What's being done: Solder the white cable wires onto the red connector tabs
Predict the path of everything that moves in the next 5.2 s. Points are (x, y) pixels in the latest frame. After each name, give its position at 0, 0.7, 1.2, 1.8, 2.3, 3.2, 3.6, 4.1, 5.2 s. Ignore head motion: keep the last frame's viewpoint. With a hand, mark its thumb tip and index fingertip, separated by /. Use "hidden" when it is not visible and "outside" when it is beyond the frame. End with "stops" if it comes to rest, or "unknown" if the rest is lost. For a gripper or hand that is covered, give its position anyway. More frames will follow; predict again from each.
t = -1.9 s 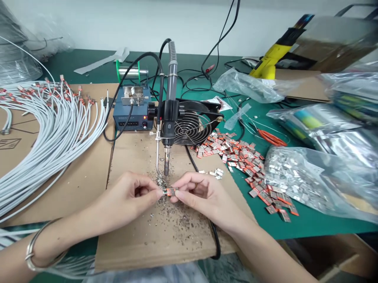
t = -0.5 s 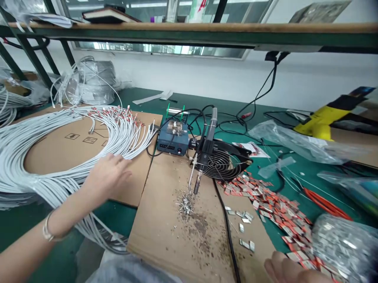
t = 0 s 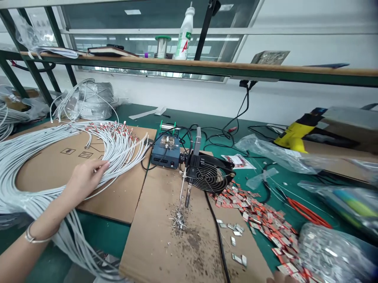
white cable: (110, 167) outside outside outside outside outside (169, 276) (138, 261) (143, 231)
red connector tab: hidden hidden hidden hidden hidden hidden hidden (284, 259) (191, 213)
left hand: (111, 165)/(111, 168) outside outside outside outside outside unknown

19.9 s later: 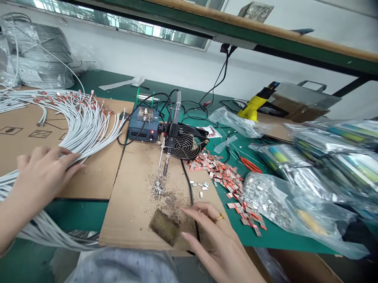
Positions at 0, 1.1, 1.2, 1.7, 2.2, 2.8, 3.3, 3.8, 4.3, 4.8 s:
white cable: hidden (67, 176) (147, 185) (146, 226) (111, 141) (93, 162) stops
left hand: (79, 161)/(75, 159) (102, 109)/(119, 129) (146, 186)/(147, 201) (142, 229)/(143, 240) (114, 147)/(112, 132) (160, 143)/(153, 151) (160, 139)/(153, 151) (162, 166)/(157, 172) stops
right hand: (190, 232)/(183, 211) (211, 241)/(202, 224) (200, 242)/(192, 228) (150, 229)/(146, 232) (197, 214)/(195, 208) (191, 151)/(187, 147) (225, 165)/(222, 159) (251, 180)/(248, 174) (256, 183)/(254, 177) (246, 183)/(243, 178)

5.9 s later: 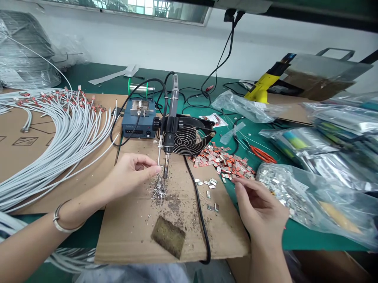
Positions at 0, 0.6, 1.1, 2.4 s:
right hand: (237, 185)/(233, 181) (235, 185)/(231, 180) (248, 179)/(244, 172) (156, 137)/(161, 145)

